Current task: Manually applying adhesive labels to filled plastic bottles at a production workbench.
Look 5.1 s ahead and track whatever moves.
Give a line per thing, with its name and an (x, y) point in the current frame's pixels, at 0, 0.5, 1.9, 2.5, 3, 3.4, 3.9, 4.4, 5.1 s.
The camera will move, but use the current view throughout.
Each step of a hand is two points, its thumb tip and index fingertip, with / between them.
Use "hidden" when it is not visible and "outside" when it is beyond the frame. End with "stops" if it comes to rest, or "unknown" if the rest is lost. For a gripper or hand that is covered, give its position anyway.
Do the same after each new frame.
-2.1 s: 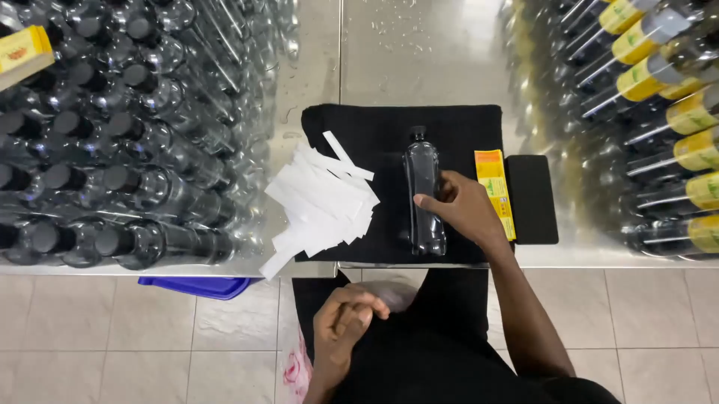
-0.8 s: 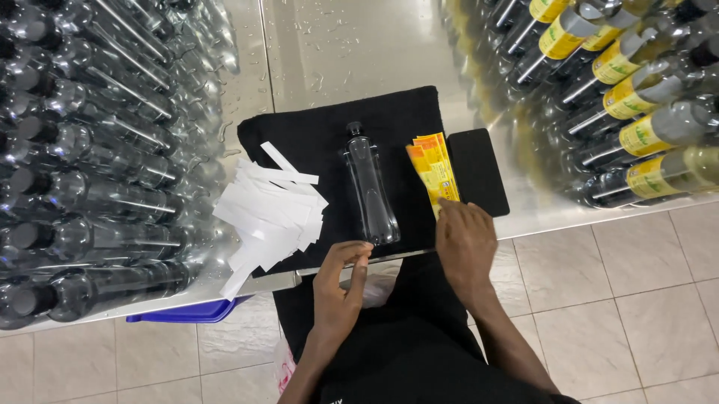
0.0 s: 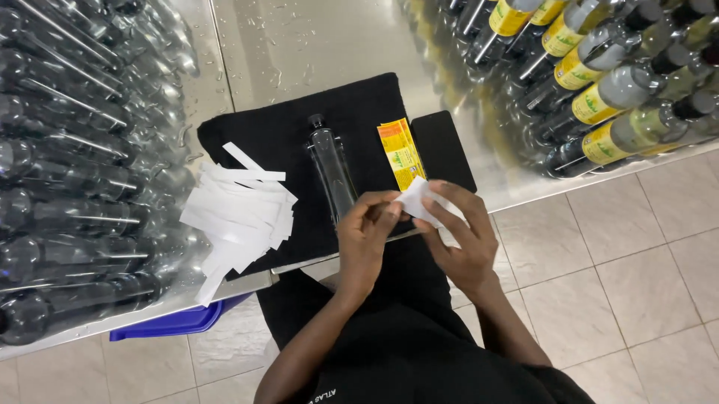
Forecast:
yellow adhesive label: (418, 200) (412, 217) (427, 227) (395, 251) (398, 211) (406, 182) (334, 217) (327, 199) (332, 175)
white label backing strip: (418, 200) (412, 217) (422, 246) (396, 255) (275, 207) (233, 200) (232, 202) hidden hidden
left hand: (398, 205)/(400, 196) (406, 218)/(401, 209) (429, 287)/(419, 224) (388, 245)/(402, 234) (215, 197)/(221, 186) (239, 200)/(239, 202) (312, 216)/(312, 206) (303, 211)/(308, 201) (311, 187)/(310, 187)
right hand: (415, 217)/(424, 202) (414, 218)/(418, 204) (442, 241)/(437, 235) (406, 253)/(404, 243) (464, 222)/(465, 213) (456, 216)/(448, 210) (386, 252)/(370, 259) (425, 204)/(419, 199) (362, 162)/(368, 169)

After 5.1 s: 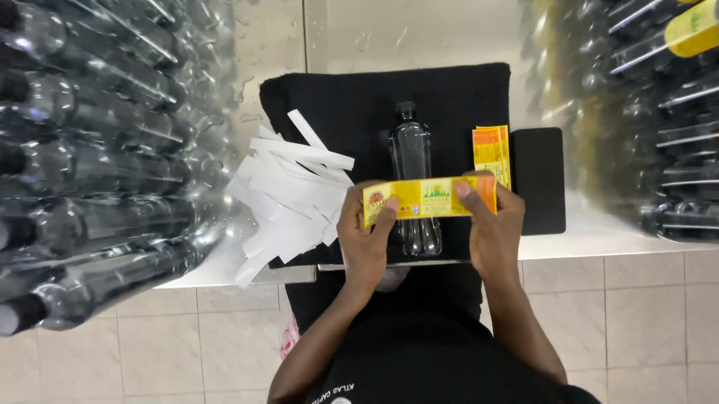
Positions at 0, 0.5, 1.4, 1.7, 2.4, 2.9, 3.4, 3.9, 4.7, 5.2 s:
clear plastic bottle with black cap: (415, 177) (415, 177) (415, 177) (415, 177) (415, 179) (441, 199) (489, 210) (484, 259) (470, 261) (459, 250)
yellow adhesive label: (429, 198) (426, 169) (424, 170) (423, 169) (423, 164) (439, 197) (486, 219) (494, 298) (497, 268) (474, 265)
left hand: (396, 201)/(389, 195) (394, 170)/(390, 160) (395, 169)/(384, 146) (397, 168)/(384, 145) (399, 167)/(386, 146) (434, 214)/(415, 185) (466, 349)/(441, 331) (470, 311)/(485, 283) (504, 298)/(429, 194) (533, 297)/(483, 202)
right hand: (459, 180)/(459, 188) (450, 155)/(447, 154) (449, 156)/(454, 157) (449, 155)/(453, 158) (429, 157)/(445, 174) (475, 197)/(462, 172) (486, 263)/(477, 218) (452, 278)/(480, 242) (523, 332)/(463, 272) (469, 300)/(474, 261)

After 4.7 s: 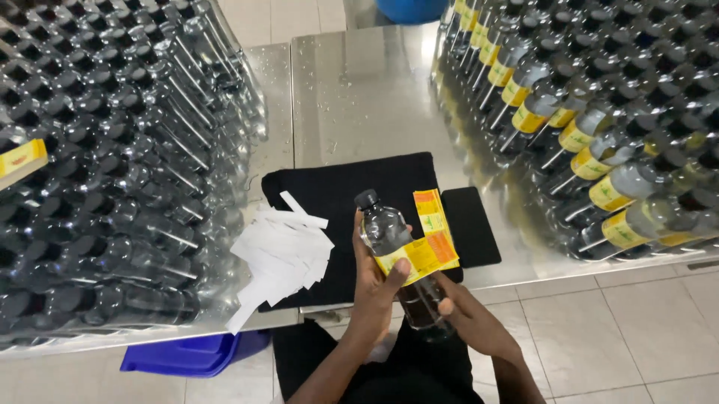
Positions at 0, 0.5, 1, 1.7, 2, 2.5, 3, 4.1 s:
clear plastic bottle with black cap: (401, 261) (400, 262) (418, 256) (421, 255) (415, 246) (429, 253) (551, 239) (549, 140)
yellow adhesive label: (416, 258) (409, 263) (427, 256) (423, 252) (417, 245) (432, 255) (546, 238) (545, 139)
left hand: (409, 261)/(362, 213) (432, 263)/(399, 216) (444, 251)/(428, 209) (444, 254)/(427, 228) (439, 250)/(418, 226) (464, 280)/(431, 233) (517, 299)/(491, 236) (372, 283)/(364, 262)
right hand: (441, 302)/(407, 284) (416, 307)/(422, 283) (421, 305)/(428, 270) (417, 308)/(445, 267) (409, 296)/(442, 258) (425, 302)/(452, 266) (517, 258)/(548, 243) (524, 166)/(541, 165)

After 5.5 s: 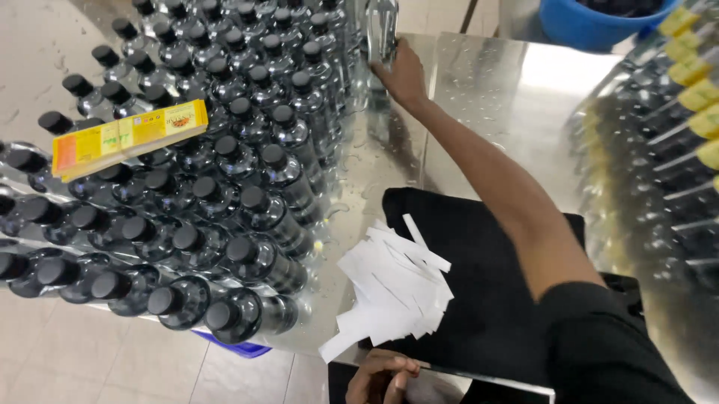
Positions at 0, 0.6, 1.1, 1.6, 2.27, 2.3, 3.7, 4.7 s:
clear plastic bottle with black cap: (381, 34) (538, 280) (527, 310) stops
yellow adhesive label: (591, 319) (591, 319) (591, 319) (589, 313) (576, 369) (591, 379) outside outside
white label backing strip: hidden hidden hidden hidden (607, 388) (630, 402) outside outside
left hand: (404, 367)/(407, 363) outside outside (517, 386)/(519, 369) (582, 371)/(544, 313) (584, 370)/(549, 314) outside outside
right hand: (365, 59)/(387, 49) (520, 291)/(546, 261) (509, 316)/(529, 285) (564, 359)/(571, 337) outside/(628, 398) outside/(627, 399) outside outside

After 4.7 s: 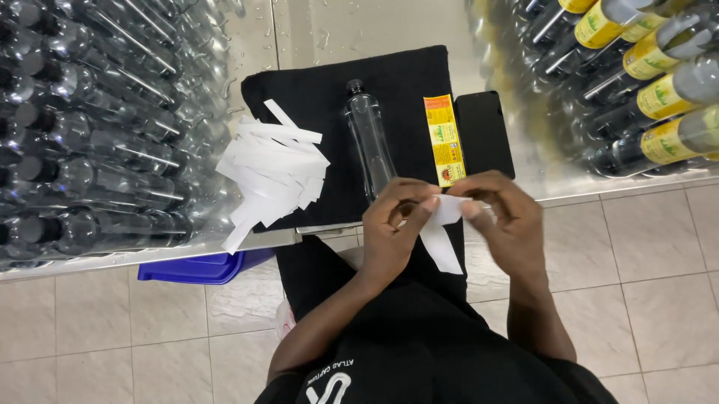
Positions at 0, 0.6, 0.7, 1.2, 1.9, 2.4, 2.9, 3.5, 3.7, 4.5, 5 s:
yellow adhesive label: (448, 213) (461, 196) (453, 200) (457, 231) (441, 220) (448, 200) (443, 158) (391, 155) (393, 171) (387, 174) (369, 140)
white label backing strip: (439, 238) (452, 224) (450, 202) (457, 229) (439, 223) (300, 160) (275, 139) (275, 139) (275, 139) hidden hidden
left hand: (438, 201)/(438, 188) (423, 224)/(424, 213) (433, 228)/(433, 212) (465, 241)/(463, 204) (433, 208)/(447, 206) (245, 143)/(255, 132) (403, 198)/(397, 174) (375, 160)/(370, 152) (389, 171)/(381, 146) (372, 225)/(356, 193) (344, 144)/(336, 136)
right hand: (459, 206)/(459, 186) (503, 186)/(496, 185) (498, 191)/(493, 190) (456, 234)/(457, 228) (446, 226)/(446, 218) (512, 212)/(517, 204) (492, 152)/(487, 148) (458, 194)/(437, 172) (435, 175)/(438, 147) (413, 166)/(416, 162) (401, 135)/(406, 142)

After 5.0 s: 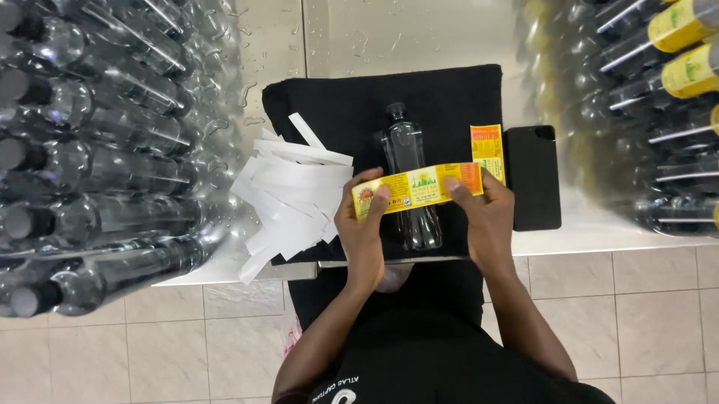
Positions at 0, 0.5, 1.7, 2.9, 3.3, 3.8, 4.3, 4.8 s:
clear plastic bottle with black cap: (410, 176) (410, 176) (410, 176) (475, 240) (503, 233) (468, 246) (433, 234) (416, 229)
yellow adhesive label: (418, 189) (417, 166) (417, 165) (473, 250) (492, 255) (465, 276) (455, 263) (438, 247)
left hand: (389, 191)/(378, 175) (391, 162)/(375, 141) (392, 162)/(378, 142) (462, 260)/(404, 183) (493, 306)/(487, 297) (432, 279)/(453, 259) (420, 274)/(423, 196) (452, 250)/(391, 166)
right hand: (451, 181)/(453, 183) (446, 160)/(447, 159) (443, 160)/(447, 151) (462, 273)/(438, 230) (459, 267)/(463, 221) (423, 270)/(448, 233) (416, 270)/(442, 230) (409, 296)/(426, 251)

